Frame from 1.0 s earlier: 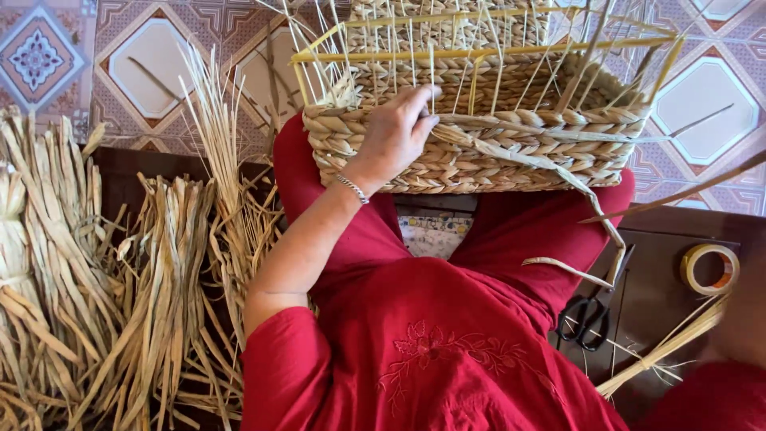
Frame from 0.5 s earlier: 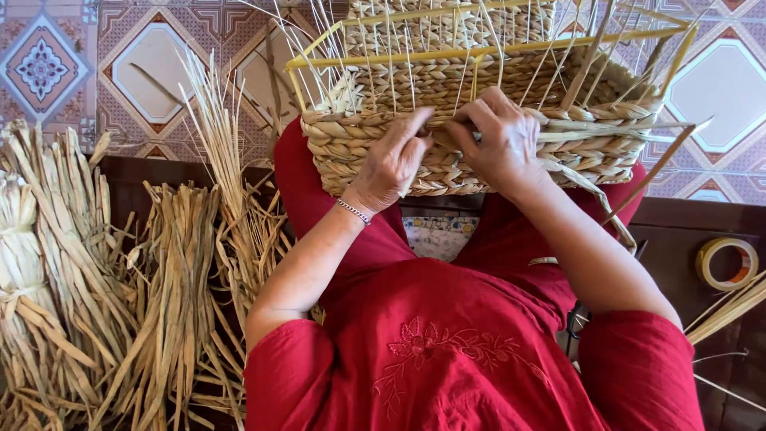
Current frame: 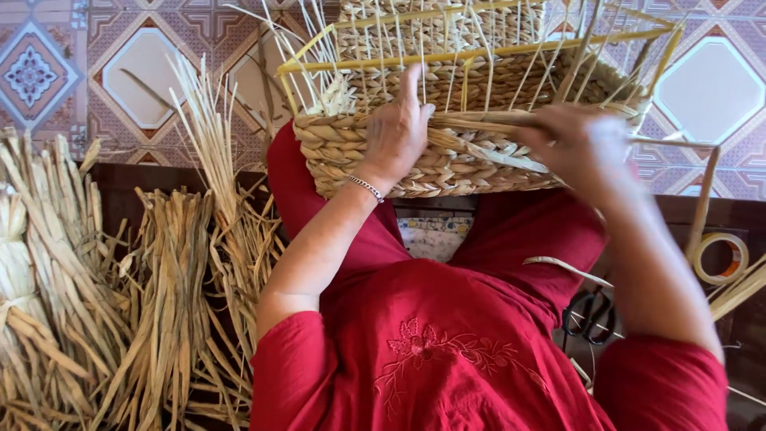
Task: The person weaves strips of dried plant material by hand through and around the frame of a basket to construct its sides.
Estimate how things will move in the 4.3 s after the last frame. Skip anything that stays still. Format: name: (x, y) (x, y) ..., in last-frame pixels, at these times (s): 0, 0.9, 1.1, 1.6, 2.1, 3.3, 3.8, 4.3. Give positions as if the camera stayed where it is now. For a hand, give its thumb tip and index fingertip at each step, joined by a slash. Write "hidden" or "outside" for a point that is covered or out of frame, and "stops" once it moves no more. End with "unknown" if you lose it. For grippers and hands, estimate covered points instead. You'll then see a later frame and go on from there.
long brown dried plant strip: (634, 139) (611, 132) (499, 107) (612, 127) (609, 143) (430, 22) (426, 23) (353, 43)
long pale dried plant strip: (521, 162) (521, 162) (521, 162) (521, 162) (498, 167) (622, 230) (565, 30) (573, 25)
left hand: (429, 104)/(419, 70) (441, 151)/(448, 123) (455, 129)/(446, 120) (434, 137)/(434, 129) (455, 103)/(465, 98) (439, 103)/(423, 94) (440, 127)/(441, 96) (448, 129)/(454, 100)
right hand: (515, 131)/(532, 127) (485, 108)/(492, 105) (510, 96)/(516, 100) (463, 119)/(485, 114) (499, 162)/(521, 137) (469, 161)/(476, 168) (466, 93)/(468, 91) (487, 85)/(474, 68)

